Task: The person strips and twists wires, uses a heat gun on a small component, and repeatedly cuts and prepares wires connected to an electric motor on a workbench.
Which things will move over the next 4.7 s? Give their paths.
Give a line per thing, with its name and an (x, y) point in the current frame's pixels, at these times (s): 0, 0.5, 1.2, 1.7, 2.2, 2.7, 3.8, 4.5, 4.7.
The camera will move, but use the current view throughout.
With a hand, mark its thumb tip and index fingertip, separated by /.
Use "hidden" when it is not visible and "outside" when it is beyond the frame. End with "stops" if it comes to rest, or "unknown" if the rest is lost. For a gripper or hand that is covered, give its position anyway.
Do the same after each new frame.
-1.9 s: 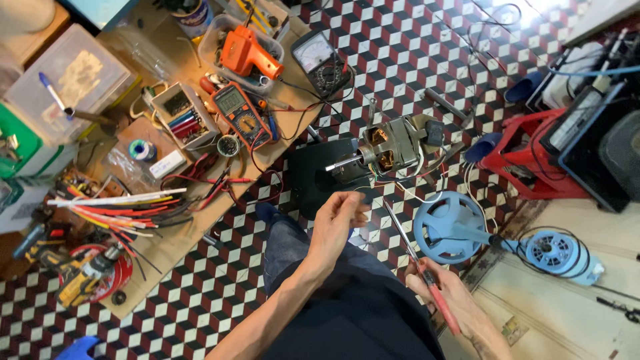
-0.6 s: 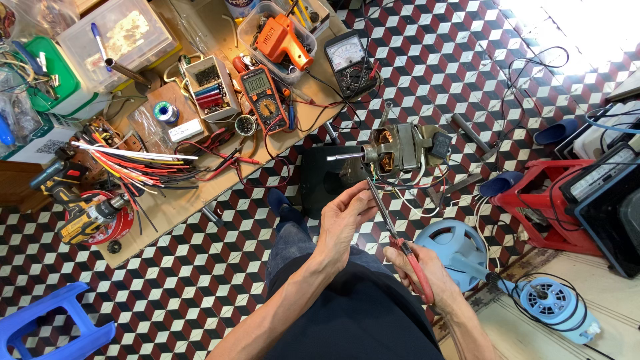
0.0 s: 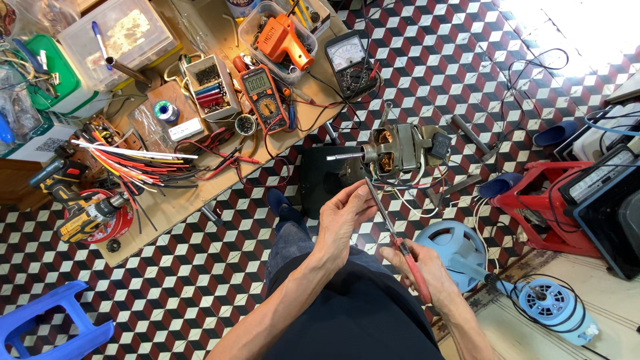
red-handled scissors: (399, 243) (398, 242) (105, 161) (83, 59) (146, 49) stops
orange soldering gun: (280, 40) (280, 40) (280, 40) (280, 40) (269, 53) (260, 56) (391, 247) (385, 251) (383, 254)
small round flux tin: (245, 125) (245, 125) (245, 125) (245, 125) (233, 137) (237, 144) (354, 177) stops
left hand: (363, 190)/(369, 183) (347, 188)/(365, 184) (170, 148)/(175, 141) (153, 82)/(157, 76) (217, 142)/(209, 123) (229, 140)/(217, 121) (351, 190)/(356, 156) (346, 182)/(356, 158) (347, 183)/(358, 155)
right hand: (383, 250)/(388, 259) (381, 252)/(392, 261) (218, 203)/(226, 199) (249, 123)/(260, 117) (271, 72)/(278, 47) (251, 73)/(261, 50) (355, 236)/(354, 243) (356, 249)/(359, 238) (364, 261)/(358, 242)

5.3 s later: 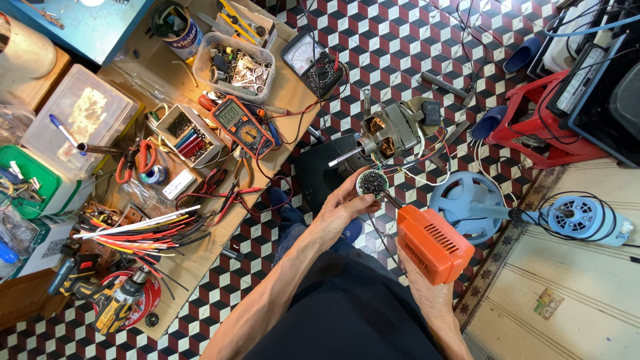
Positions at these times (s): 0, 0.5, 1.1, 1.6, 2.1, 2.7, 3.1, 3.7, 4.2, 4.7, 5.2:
orange soldering gun: (433, 244) (447, 235) (448, 239) (441, 240) (441, 237) (438, 234) (450, 233) (448, 230) (452, 232) (456, 232) (450, 229)
left hand: (372, 195)/(371, 167) (359, 194)/(368, 165) (360, 195)/(369, 165) (363, 195)/(369, 164) (362, 191)/(366, 164) (361, 188)/(362, 169) (361, 179)/(366, 165) stops
right hand: (404, 253)/(405, 249) (406, 241)/(407, 234) (409, 246)/(410, 240) (400, 243)/(405, 236) (401, 241)/(404, 238) (400, 238)/(404, 234) (407, 236)/(408, 233) (407, 232)/(408, 231) (409, 232)/(411, 229) (411, 231)/(414, 228) (407, 230)/(409, 227)

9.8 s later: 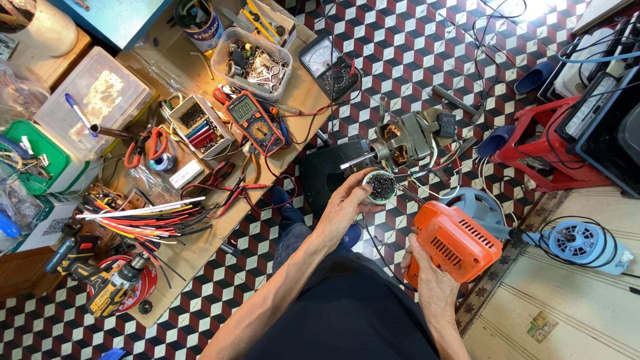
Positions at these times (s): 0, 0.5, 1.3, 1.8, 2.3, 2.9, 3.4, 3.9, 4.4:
orange soldering gun: (456, 241) (455, 241) (455, 242) (453, 239) (442, 248) (305, 228) (251, 120) (245, 88) (264, 69)
small round flux tin: (380, 186) (379, 186) (378, 185) (378, 187) (367, 191) (242, 138) (247, 93) (243, 75) (243, 75)
left hand: (366, 188)/(378, 171) (365, 188)/(377, 171) (365, 187)/(375, 170) (364, 188)/(376, 171) (354, 193)/(364, 176) (237, 145)/(238, 138) (241, 92)/(245, 90) (237, 189)/(247, 195) (298, 178)/(301, 198)
right hand: (413, 240)/(415, 235) (413, 241)/(415, 234) (413, 242)/(414, 237) (411, 239)/(413, 235) (402, 251)/(404, 245) (305, 232)/(307, 215) (269, 146)/(287, 129) (269, 112)/(274, 82) (323, 237)/(327, 231)

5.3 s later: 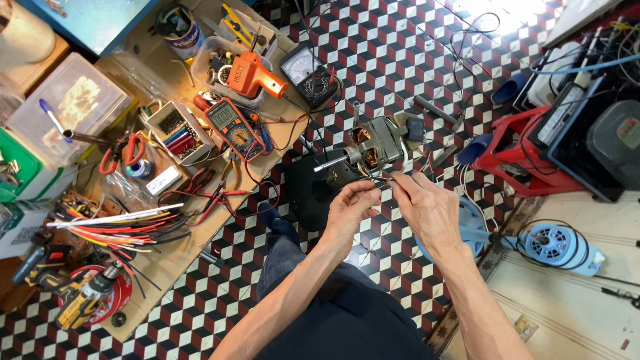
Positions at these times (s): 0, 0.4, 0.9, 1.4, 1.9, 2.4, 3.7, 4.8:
thin yellowish motor wire: (381, 179) (384, 182) (388, 187) (387, 187) (395, 184) (354, 192) stops
white motor lead wire: hidden hidden hidden hidden hidden (393, 176) (396, 178) (423, 188)
left hand: (374, 193)/(372, 185) (372, 189)/(374, 181) (368, 186)/(375, 180) (366, 182)/(373, 181) (377, 185)/(381, 180) (384, 183)/(390, 180) (373, 176)/(377, 178) (367, 211)/(371, 209)
right hand: (395, 186)/(395, 176) (396, 188)/(397, 180) (393, 192)/(393, 188) (393, 190)/(394, 189) (400, 187)/(400, 174) (404, 182)/(403, 175) (419, 177)/(421, 158) (457, 166)/(454, 163)

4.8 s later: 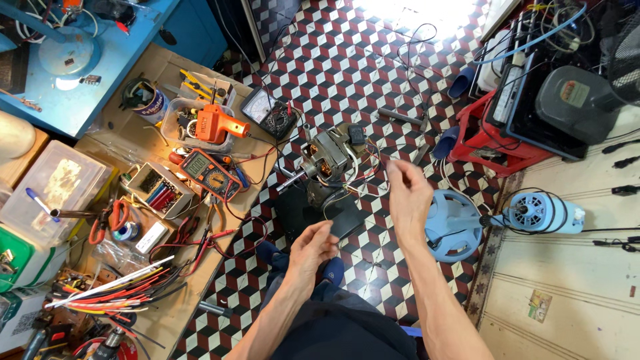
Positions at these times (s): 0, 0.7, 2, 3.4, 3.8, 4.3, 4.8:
white motor lead wire: (368, 194) (368, 194) (345, 219) (367, 215) (360, 217) stops
thin brownish motor wire: (377, 154) (371, 154) (350, 174) (370, 183) (352, 178) (355, 179) (358, 188)
left hand: (325, 228)/(331, 225) (305, 243)/(310, 243) (338, 223)/(324, 212) (346, 217)/(350, 209) (338, 217)/(345, 211) stops
right hand: (392, 170)/(391, 168) (377, 150)/(371, 148) (360, 171)/(356, 169) (389, 166)/(379, 165) (394, 138)/(373, 147) (363, 162)/(357, 163) (359, 178)/(356, 177)

